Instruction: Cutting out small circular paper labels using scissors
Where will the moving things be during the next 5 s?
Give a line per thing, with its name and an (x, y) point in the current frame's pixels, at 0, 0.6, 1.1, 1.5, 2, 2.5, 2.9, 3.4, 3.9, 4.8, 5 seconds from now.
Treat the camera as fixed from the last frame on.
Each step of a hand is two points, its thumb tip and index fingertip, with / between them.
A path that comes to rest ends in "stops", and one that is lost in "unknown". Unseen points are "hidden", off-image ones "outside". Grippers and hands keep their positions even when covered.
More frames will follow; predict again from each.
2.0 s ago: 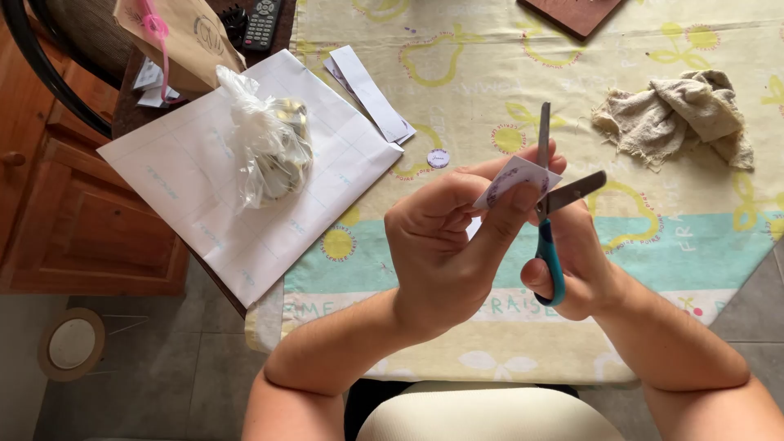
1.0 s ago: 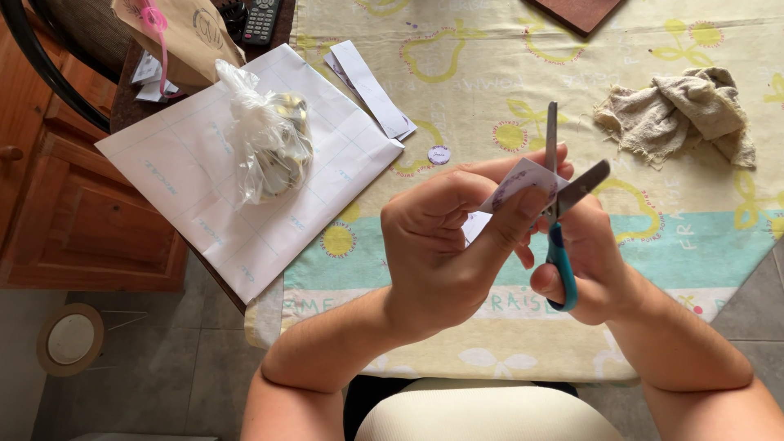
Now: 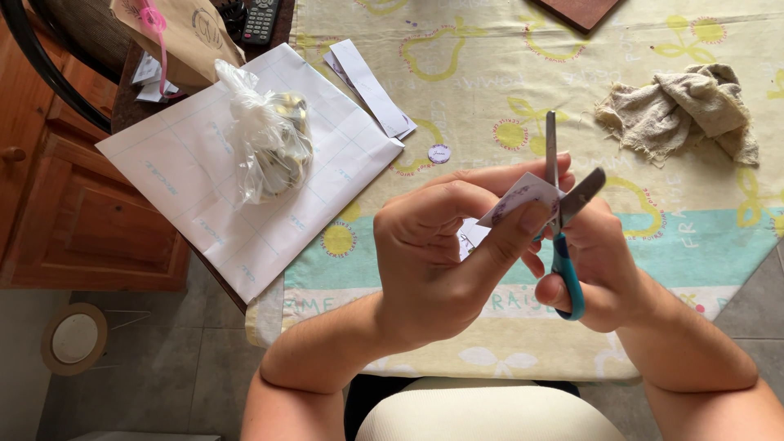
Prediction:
teal-handled scissors: (557, 228) (559, 231) (565, 240) (575, 249) (573, 246) (552, 245) (554, 247) (560, 253) (571, 260) (575, 246) (567, 230)
white paper label with purple round print: (522, 198) (520, 204) (521, 214) (523, 224) (525, 215) (518, 215) (518, 218) (517, 230) (525, 240) (523, 238) (517, 208)
left hand: (537, 219)/(505, 247) (534, 221)/(499, 249) (533, 231)/(503, 258) (541, 247)/(516, 268) (538, 250)/(518, 246) (520, 231)/(509, 244) (525, 234)/(513, 247) (521, 238)/(498, 268) (536, 258)/(502, 272) (540, 245)/(491, 278) (535, 223)/(497, 248)
right hand: (549, 290)/(532, 257) (554, 300)/(536, 258) (569, 310)/(551, 270) (587, 319)/(579, 279) (578, 316)/(561, 276) (543, 308)/(514, 267) (549, 310)/(521, 271) (557, 319)/(546, 278) (575, 329)/(538, 269) (598, 324)/(588, 284) (587, 303)/(580, 274)

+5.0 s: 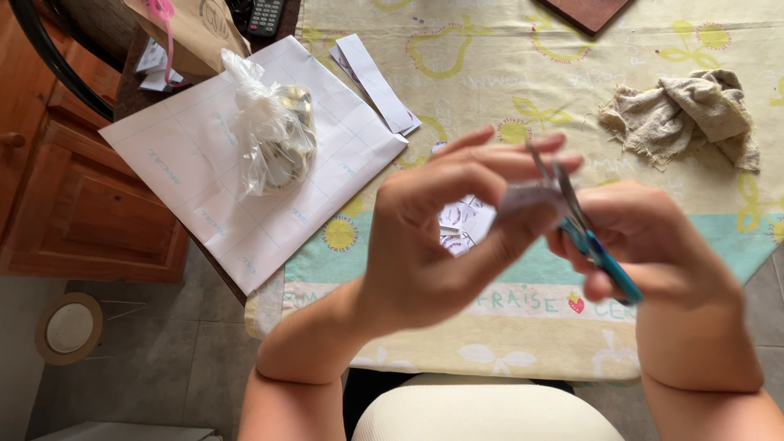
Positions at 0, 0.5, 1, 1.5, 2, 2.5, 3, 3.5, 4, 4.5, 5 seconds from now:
teal-handled scissors: (576, 225) (524, 181) (533, 172) (537, 182) (546, 187) (551, 192) (555, 194) (547, 192) (549, 194) (549, 198) (555, 204)
white paper label with purple round print: (530, 200) (499, 140) (510, 141) (511, 149) (512, 152) (513, 159) (513, 161) (521, 159) (520, 163) (519, 168) (523, 181)
left hand: (548, 215)/(509, 239) (508, 148)/(498, 168) (525, 152)/(513, 185) (524, 161)/(509, 190) (529, 163)/(519, 194) (530, 168)/(503, 201) (537, 175)/(506, 193) (527, 167)/(507, 201) (530, 171)/(495, 211) (530, 180)/(487, 215) (540, 194)/(493, 225)
right hand: (596, 297)/(586, 271) (519, 236)/(494, 229) (535, 226)/(509, 220) (541, 237)/(525, 236) (552, 244)/(547, 240) (559, 251)/(559, 244) (561, 256)/(553, 242) (541, 247)/(530, 237) (546, 251)/(545, 248) (552, 261)/(547, 249) (558, 266)/(544, 249)

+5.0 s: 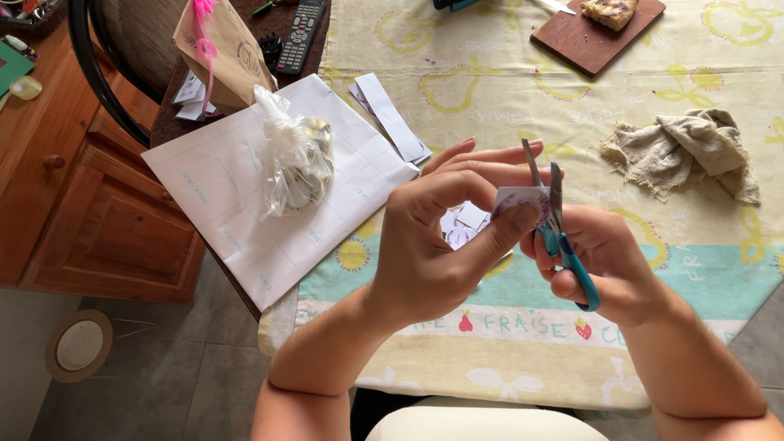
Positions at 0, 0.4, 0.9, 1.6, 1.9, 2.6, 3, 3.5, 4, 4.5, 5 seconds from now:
white paper label with purple round print: (522, 202) (519, 209) (513, 202) (513, 206) (521, 200) (519, 202) (519, 208) (520, 219) (519, 208) (521, 210) (517, 214)
left hand: (536, 213)/(496, 240) (532, 215)/(482, 243) (527, 203)/(516, 225) (535, 212)/(500, 238) (536, 215)/(522, 225) (533, 214)/(517, 238) (533, 215)/(520, 240) (531, 223)/(525, 251) (528, 218)/(521, 222) (527, 215)/(519, 237) (529, 216)/(506, 238)
right hand: (557, 282)/(545, 269) (567, 292)/(550, 267) (549, 291)/(541, 276) (558, 291)/(555, 274) (555, 285)/(546, 270) (560, 290)/(557, 273) (564, 292)/(561, 277) (571, 299)/(541, 265) (548, 295)/(536, 277) (550, 293)/(535, 264) (559, 299)/(555, 278)

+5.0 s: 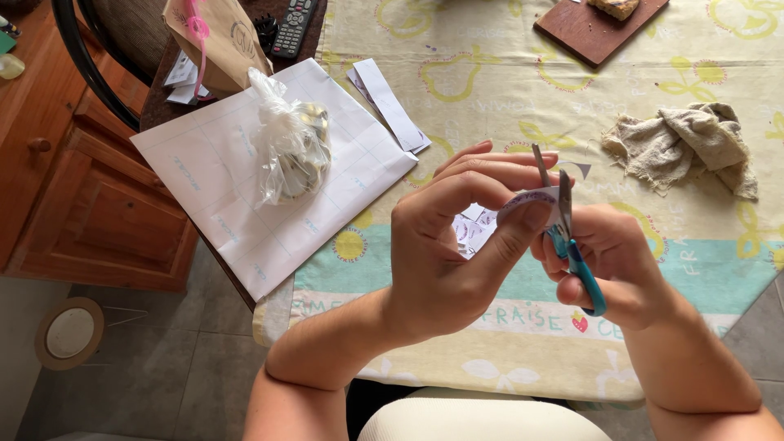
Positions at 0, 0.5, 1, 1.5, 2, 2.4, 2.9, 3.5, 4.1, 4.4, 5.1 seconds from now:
white paper label with purple round print: (530, 203) (539, 214) (541, 212) (538, 203) (531, 204) (534, 211) (529, 221) (528, 230) (538, 205) (532, 205) (529, 216)
left hand: (543, 206)/(518, 229) (553, 216)/(528, 239) (562, 225)/(546, 226) (555, 209)/(534, 228) (546, 209)/(525, 231) (549, 212)/(536, 241) (547, 218)/(537, 250) (550, 231)/(523, 255) (549, 210)/(530, 232) (549, 210)/(523, 229) (546, 223)/(529, 241)
right hand: (568, 292)/(561, 270) (573, 294)/(530, 243) (576, 290)/(565, 264) (559, 284)/(550, 265) (566, 289)/(558, 266) (568, 292)/(542, 251) (568, 298)/(548, 261) (575, 304)/(532, 246) (567, 289)/(554, 261) (567, 290)/(542, 249) (571, 299)/(534, 249)

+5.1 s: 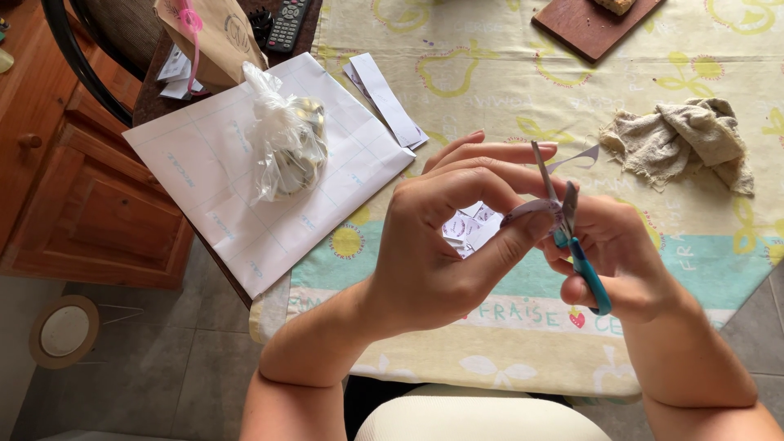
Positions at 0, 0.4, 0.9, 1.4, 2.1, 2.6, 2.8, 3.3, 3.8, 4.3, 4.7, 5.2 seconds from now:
teal-handled scissors: (568, 233) (570, 235) (571, 234) (580, 180) (668, 149) (657, 133) (607, 174) (560, 203) (556, 206) stops
white paper label with purple round print: (532, 211) (529, 218) (528, 220) (523, 190) (571, 171) (577, 184) (548, 163) (544, 174) (539, 178) (535, 177) stops
left hand: (548, 218)/(532, 236) (551, 219)/(521, 244) (551, 229)/(515, 250) (541, 194)/(524, 203) (580, 184)/(581, 191) (588, 190)/(581, 201) (559, 172)/(551, 190) (548, 188)/(544, 206) (546, 191)/(543, 209) (542, 190)/(537, 205) (543, 189)/(537, 208) (540, 189)/(532, 209)
right hand: (572, 295)/(534, 244) (576, 297)/(547, 251) (578, 299)/(533, 195) (642, 209)/(582, 272) (585, 183)/(588, 192) (590, 192)/(594, 189) (614, 236)/(534, 213) (550, 253)/(505, 206) (539, 258)/(514, 224) (539, 257)/(506, 214) (542, 261)/(512, 226) (540, 260)/(507, 220)

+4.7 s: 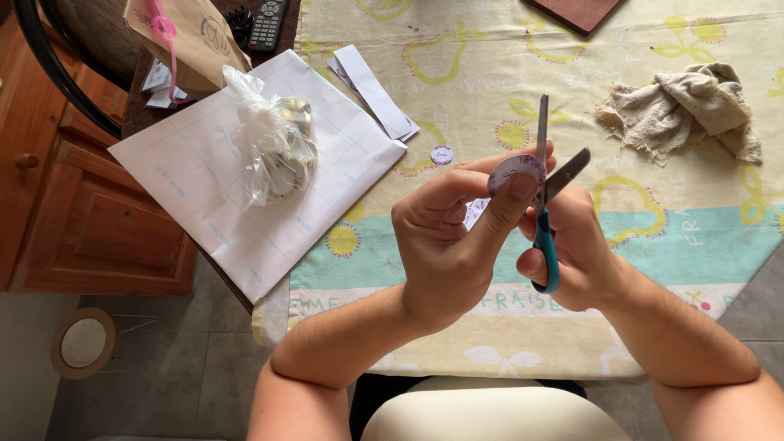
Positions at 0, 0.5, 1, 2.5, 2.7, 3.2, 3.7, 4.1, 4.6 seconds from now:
teal-handled scissors: (540, 205) (540, 203) (540, 204) (552, 214) (553, 216) (556, 221) (565, 224) (695, 143) (553, 115)
white paper label with purple round print: (516, 175) (513, 176) (511, 176) (515, 189) (514, 190) (513, 201) (517, 210) (510, 159) (481, 128)
left hand: (525, 187)/(519, 207) (522, 188)/(515, 209) (518, 190)/(511, 208) (526, 205)/(504, 229) (527, 201)/(497, 229) (527, 218)/(487, 240) (534, 227)/(490, 250) (523, 179)/(512, 177) (486, 147)/(494, 127)
right hand: (531, 260)/(502, 222) (529, 259)/(497, 215) (534, 264)/(520, 236) (555, 279)/(547, 255) (557, 282)/(549, 258) (559, 289)/(567, 266) (569, 289)/(594, 263) (692, 219)/(614, 207) (495, 146)/(494, 145)

